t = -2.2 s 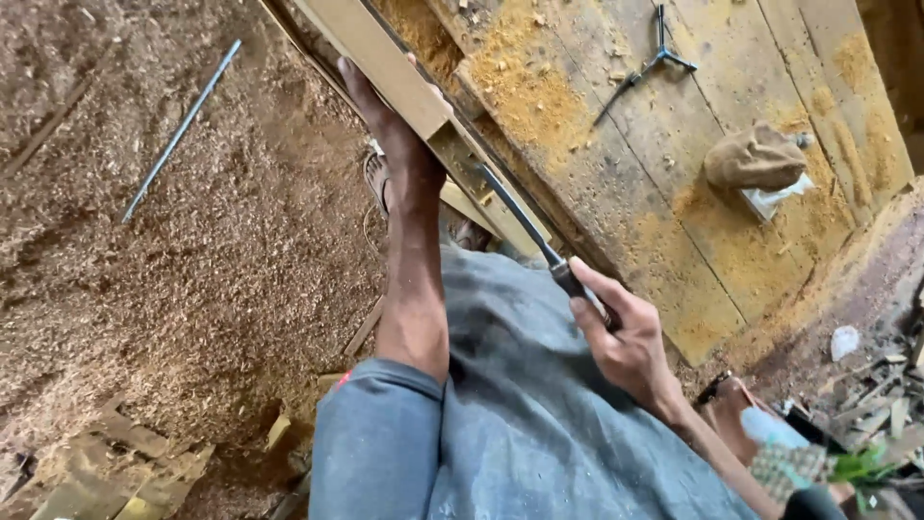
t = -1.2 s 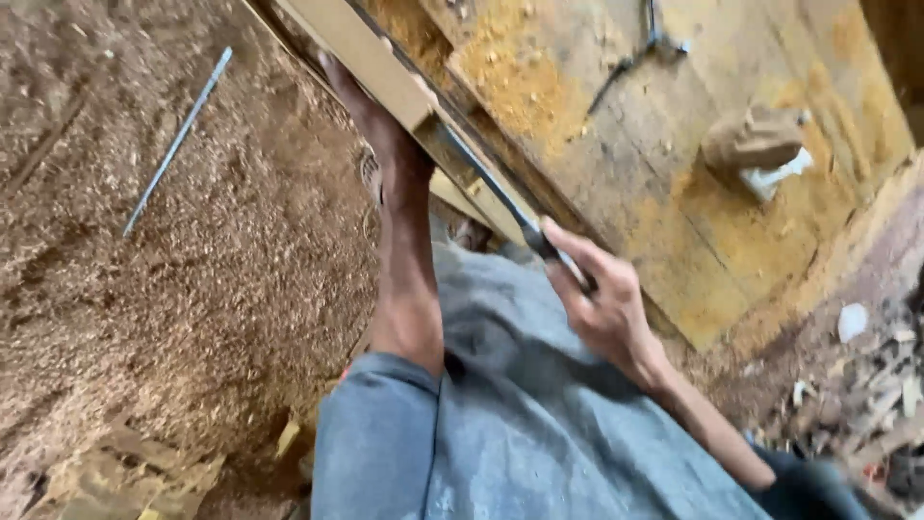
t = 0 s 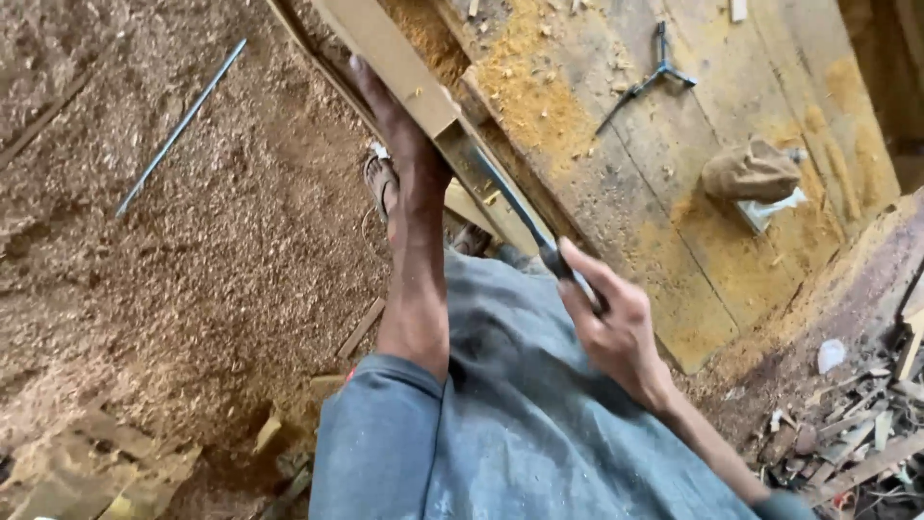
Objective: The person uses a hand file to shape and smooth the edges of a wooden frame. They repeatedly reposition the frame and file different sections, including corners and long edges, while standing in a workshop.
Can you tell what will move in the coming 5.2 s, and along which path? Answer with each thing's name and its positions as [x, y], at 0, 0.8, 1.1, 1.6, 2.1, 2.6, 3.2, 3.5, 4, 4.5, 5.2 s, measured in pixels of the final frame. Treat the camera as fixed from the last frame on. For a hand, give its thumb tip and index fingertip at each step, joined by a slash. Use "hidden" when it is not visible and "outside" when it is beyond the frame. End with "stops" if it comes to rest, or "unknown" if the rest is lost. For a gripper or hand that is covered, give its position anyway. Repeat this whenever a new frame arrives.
wooden frame: [378, 51] [379, 41] [372, 43] [373, 45] [368, 48] [376, 49] [380, 40] [384, 42] [381, 41] [375, 28] [349, 13]
metal hand file with dark handle: [539, 234] [529, 226] [502, 249] [503, 239] [531, 240] [526, 221] [532, 235] [548, 255] [530, 242] [521, 206] [605, 154]
left hand: [359, 70]/[388, 54] [353, 64]/[405, 64] [353, 67]/[392, 54] [361, 70]/[385, 64] [358, 73]/[359, 46] [355, 71]/[400, 59] [355, 61]/[410, 73] [365, 67]/[393, 49] [355, 64]/[363, 54] [367, 65]/[395, 55] [364, 101]/[372, 90]
right hand: [560, 279]/[561, 240] [551, 271]/[554, 230] [544, 302]/[541, 256] [545, 292]/[522, 256] [567, 298]/[565, 254] [559, 279]/[558, 236] [566, 292]/[563, 247] [579, 311]/[580, 267] [566, 296]/[563, 253] [553, 271]/[549, 228] [539, 215]/[600, 183]

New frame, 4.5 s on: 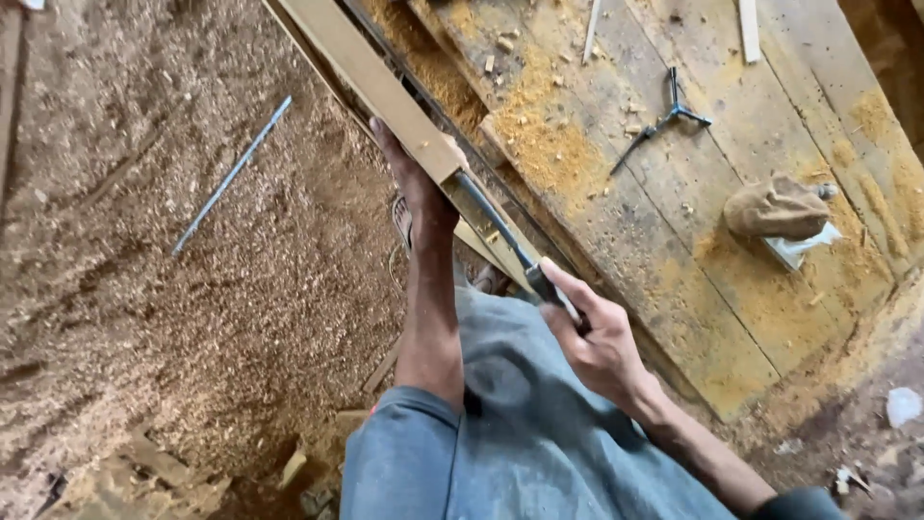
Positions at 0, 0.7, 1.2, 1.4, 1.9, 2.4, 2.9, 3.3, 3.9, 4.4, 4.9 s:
wooden frame: [393, 104] [372, 92] [352, 83] [299, 149] [184, 244] [145, 266] [177, 247] [175, 258] [170, 259] [187, 259] [172, 262]
metal hand file with dark handle: [523, 257] [604, 208] [499, 394] [325, 379] [197, 346] [144, 392] [114, 382] [145, 392] [128, 397] [119, 382] [114, 384]
left hand: [384, 135]/[411, 124] [378, 167]/[386, 158] [348, 151]/[403, 144] [278, 186]/[377, 205] [183, 283]/[294, 301] [146, 335]/[250, 342] [186, 320]/[272, 327] [176, 325]/[265, 327] [171, 330]/[272, 322] [182, 321]/[278, 315] [171, 323]/[272, 315]
right hand: [553, 319]/[549, 278] [540, 265]/[601, 235] [446, 390]/[425, 378] [289, 381]/[299, 374] [125, 343]/[168, 355] [115, 353]/[136, 382] [86, 351]/[111, 375] [113, 355]/[141, 377] [98, 351]/[118, 375] [95, 353]/[116, 379] [91, 352]/[108, 378]

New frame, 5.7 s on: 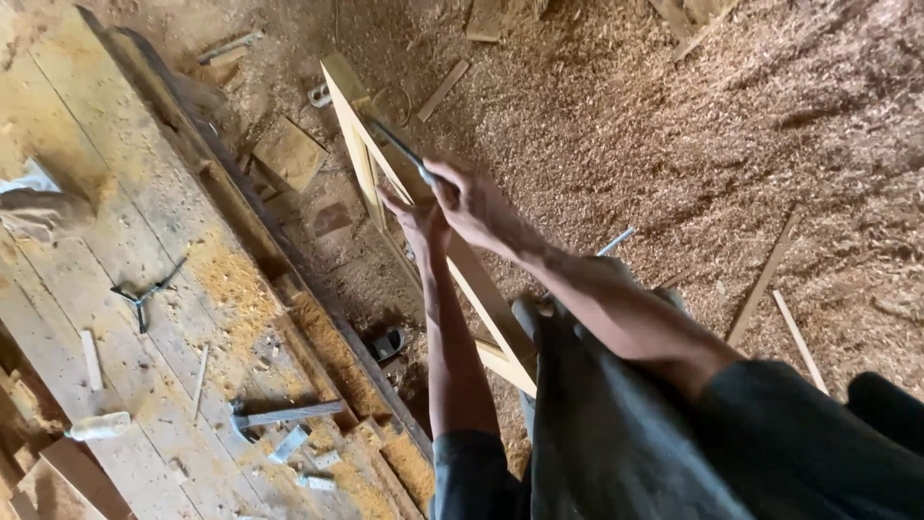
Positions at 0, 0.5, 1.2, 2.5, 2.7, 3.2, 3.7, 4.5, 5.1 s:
wooden frame: [448, 243] [447, 242] [444, 251] [440, 264] [444, 259] [446, 265] [397, 285] [260, 292] [295, 348]
metal hand file with dark handle: [414, 159] [409, 146] [408, 148] [438, 172] [433, 167] [429, 190] [634, 229] [544, 82] [122, 200]
left hand: [446, 194]/[375, 188] [445, 206]/[374, 188] [441, 208]/[364, 190] [441, 217]/[366, 199] [442, 214]/[368, 195] [439, 219]/[365, 200] [404, 254]/[345, 219] [252, 338]/[243, 359] [227, 267]/[171, 280]
right hand: [436, 195]/[420, 170] [440, 168]/[420, 141] [442, 175]/[424, 153] [466, 187]/[459, 173] [452, 196]/[448, 180] [445, 204]/[446, 194] [632, 235]/[629, 229] [546, 86]/[553, 87] [144, 183]/[162, 192]

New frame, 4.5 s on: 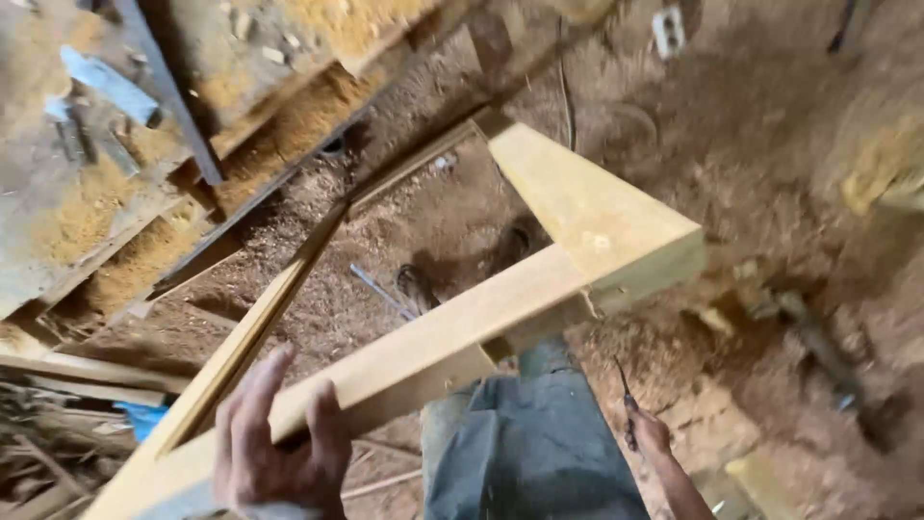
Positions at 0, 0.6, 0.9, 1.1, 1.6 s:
wooden frame: [404, 361] [301, 300] [285, 302] [286, 273] [268, 244]
metal hand file with dark handle: [630, 400] outside outside [558, 10] [622, 22]
left hand: [316, 393]/[268, 361] [446, 291]/[419, 256] [269, 356]/[259, 343] [270, 289]/[270, 274] [234, 271]/[231, 249]
right hand: [626, 404]/[623, 407] [633, 53]/[602, 64] [582, 60]/[558, 82] [673, 39]/outside outside

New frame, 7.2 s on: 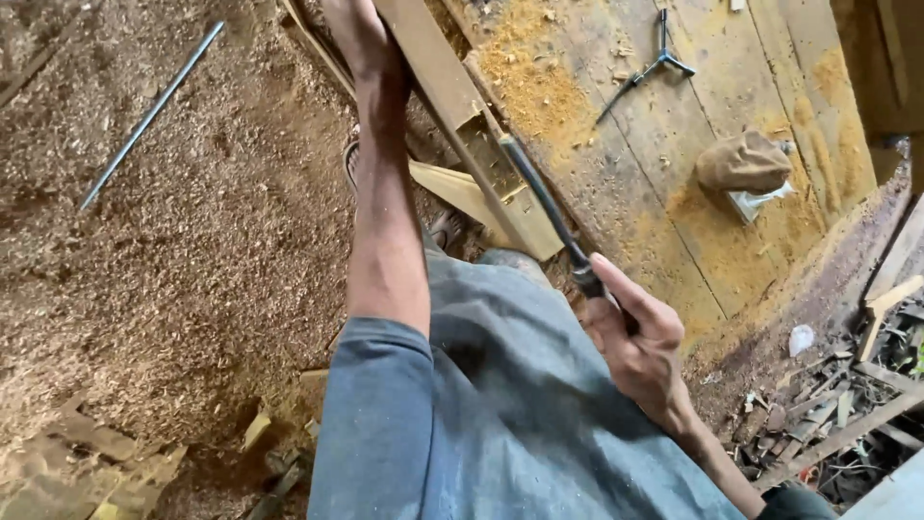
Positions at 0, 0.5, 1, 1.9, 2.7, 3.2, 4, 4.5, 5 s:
wooden frame: hidden hidden [482, 92] [232, 169] [76, 207] [71, 199] [76, 188] [118, 196] [101, 201]
metal hand file with dark handle: [566, 241] [494, 307] [583, 168] [282, 362] [107, 323] [107, 380] [99, 371] [114, 361] [98, 349]
right hand: [593, 306]/[598, 262] [542, 337]/[532, 297] [551, 232]/[578, 190] [245, 355]/[273, 356] [49, 295]/[96, 332] [49, 315]/[85, 353] [58, 318]/[92, 355] [71, 306]/[112, 337] [66, 299]/[98, 338]

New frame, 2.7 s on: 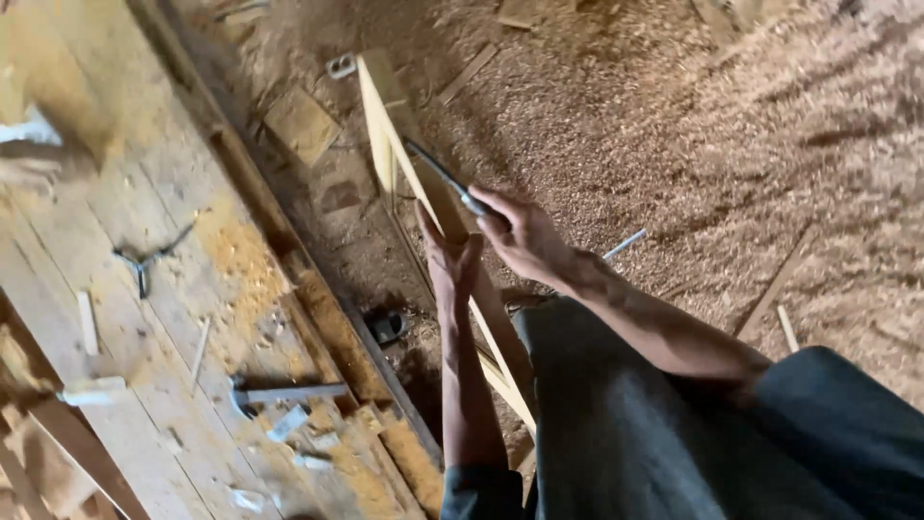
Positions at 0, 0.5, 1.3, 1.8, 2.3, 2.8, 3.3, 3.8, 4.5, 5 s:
wooden frame: [465, 260] [470, 264] [470, 269] [468, 258] [469, 259] [465, 260] [449, 257] [476, 240] [446, 236] [460, 216]
metal hand file with dark handle: [459, 188] [449, 154] [446, 163] [446, 165] [449, 176] [445, 176] [459, 153] [452, 171] [459, 164] [461, 130]
left hand: [482, 238]/[413, 194] [488, 234]/[424, 194] [472, 213]/[419, 194] [478, 221]/[421, 202] [477, 227]/[413, 203] [473, 229]/[410, 202] [471, 249]/[399, 214] [483, 212]/[420, 195] [466, 231]/[394, 205] [474, 219]/[410, 197]
right hand: [482, 214]/[468, 183] [473, 205]/[456, 176] [462, 203]/[447, 175] [460, 207]/[445, 181] [458, 213]/[447, 184] [460, 209]/[451, 181] [471, 169]/[466, 151] [466, 185]/[462, 162] [480, 183]/[475, 163] [469, 163]/[466, 138]

